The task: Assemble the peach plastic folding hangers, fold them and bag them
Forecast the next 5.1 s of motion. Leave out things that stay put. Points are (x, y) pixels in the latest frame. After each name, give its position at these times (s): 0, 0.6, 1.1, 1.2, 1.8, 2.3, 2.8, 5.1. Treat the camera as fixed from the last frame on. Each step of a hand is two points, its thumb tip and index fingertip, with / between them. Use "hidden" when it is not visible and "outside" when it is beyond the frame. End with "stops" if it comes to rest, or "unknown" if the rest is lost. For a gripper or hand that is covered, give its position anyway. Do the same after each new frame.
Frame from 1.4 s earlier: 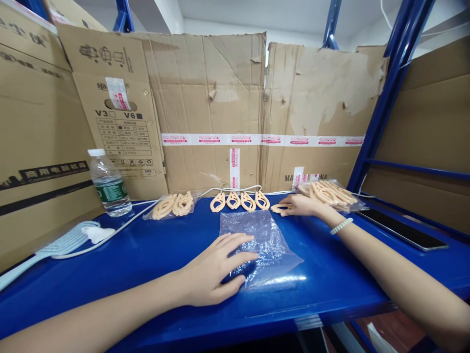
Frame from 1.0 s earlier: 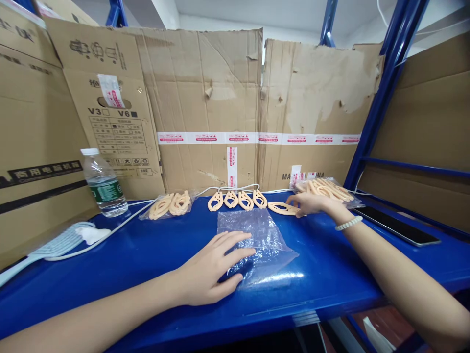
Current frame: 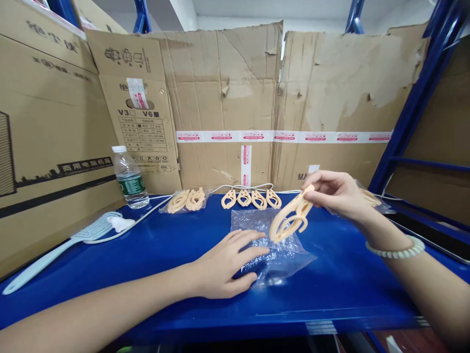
peach folding hanger: (291, 217) (264, 245) (272, 224) (271, 222) (273, 227) stops
peach folding hanger: (273, 199) (273, 199) (273, 199) (273, 199) (273, 199) (274, 198) (278, 197) (287, 207)
left hand: (253, 276)/(272, 253) (254, 279)/(273, 243) (252, 278)/(273, 242) (253, 277)/(273, 242) (253, 277)/(276, 244) stops
right hand: (304, 197)/(304, 193) (274, 262)/(279, 271) (272, 243)/(276, 248) (272, 243)/(276, 247) (294, 206)/(271, 198) (282, 207)/(269, 203) (279, 207)/(271, 207) (301, 210)/(293, 209)

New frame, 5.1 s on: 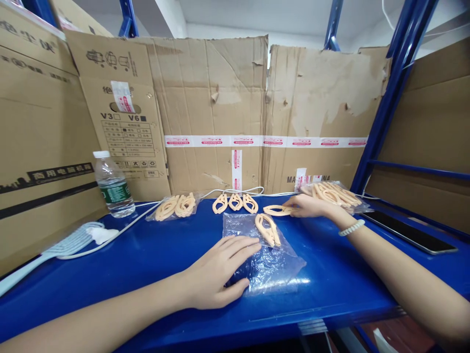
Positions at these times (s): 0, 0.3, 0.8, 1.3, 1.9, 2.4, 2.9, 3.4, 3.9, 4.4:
peach folding hanger: (277, 210) (279, 196) (265, 258) (245, 234) (234, 227) stops
peach folding hanger: (250, 204) (250, 204) (250, 204) (250, 204) (250, 204) (251, 204) (262, 205) (271, 220) (251, 240) (255, 220)
clear plastic bag: (264, 254) (264, 254) (260, 249) (259, 249) (262, 254) (263, 254) (263, 255) (262, 257) (255, 255) (253, 251)
left hand: (244, 282)/(267, 249) (244, 274)/(262, 248) (238, 266)/(258, 243) (237, 273)/(261, 244) (237, 268)/(258, 246) (238, 272)/(259, 253) (238, 271)/(256, 260) (235, 258)/(253, 250) (234, 253)/(256, 241) (232, 256)/(257, 245)
right hand: (290, 213)/(282, 211) (287, 188)/(282, 189) (277, 251)/(277, 249) (254, 266)/(249, 262) (275, 213)/(265, 214) (253, 204)/(237, 198) (276, 206)/(269, 207) (292, 208)/(294, 203) (259, 251)/(259, 255) (262, 238)/(264, 241)

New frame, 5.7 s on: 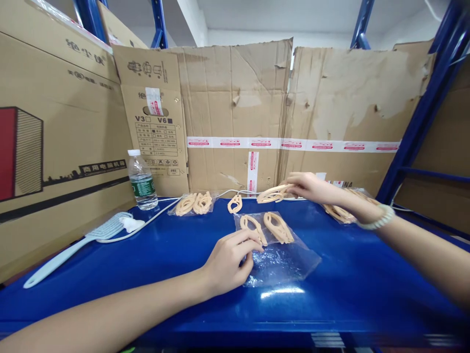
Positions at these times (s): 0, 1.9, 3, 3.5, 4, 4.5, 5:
peach folding hanger: (235, 204) (237, 206) (264, 223) hidden hidden hidden hidden
clear plastic bag: (277, 251) (273, 251) (270, 250) (273, 247) (268, 231) (264, 229) (261, 227)
left hand: (250, 252)/(264, 253) (250, 249)/(266, 246) (249, 247)/(266, 232) (231, 248)/(254, 240) (244, 250)/(234, 257) (238, 232)/(234, 224) (238, 235)/(242, 240)
right hand: (287, 189)/(282, 192) (249, 199)/(248, 203) (274, 238)/(266, 235) (307, 242)/(290, 238) (301, 240)/(308, 241) (290, 228)/(294, 220) (287, 234)/(286, 234)

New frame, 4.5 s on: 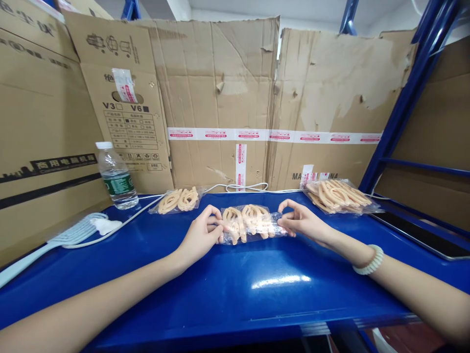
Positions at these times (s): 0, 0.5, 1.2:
left hand: (223, 229)/(218, 221) (222, 232)/(227, 236) (225, 239)/(227, 243)
right hand: (276, 222)/(281, 213) (273, 228)/(273, 227) (273, 231)/(269, 234)

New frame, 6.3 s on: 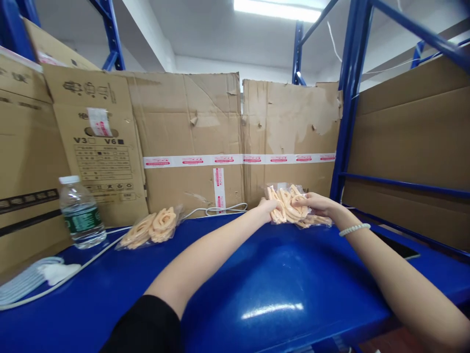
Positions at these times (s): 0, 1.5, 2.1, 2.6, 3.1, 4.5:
clear plastic hanger packet: (286, 204) (222, 280) (228, 264) (219, 257) (223, 236) (160, 213)
bunch of peach folding hangers: (286, 205) (215, 280) (225, 265) (217, 256) (226, 239) (217, 244)
left hand: (280, 197)/(278, 197) (190, 260)/(187, 269) (201, 260)/(189, 256) (194, 243)/(197, 228) (205, 209)/(219, 199) (136, 217)/(136, 212)
right hand: (289, 206)/(296, 205) (259, 253)/(240, 258) (250, 244)/(244, 234) (250, 241)/(244, 234) unknown

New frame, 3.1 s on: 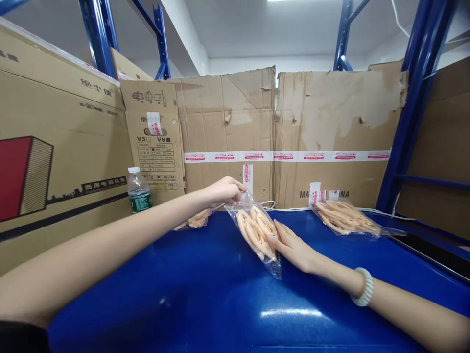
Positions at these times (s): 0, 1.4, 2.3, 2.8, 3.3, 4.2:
clear plastic hanger packet: (255, 229) (196, 202) (194, 207) stops
bunch of peach folding hangers: (258, 231) (247, 236) (243, 215) (242, 214) (237, 215) (237, 215)
peach folding hanger: hidden hidden hidden (264, 213) (268, 224) (251, 236)
left hand: (239, 201)/(251, 193) (178, 204)/(178, 200) (255, 224)/(251, 205) (252, 229)/(254, 210) (243, 247)/(248, 227) (236, 231)/(232, 234)

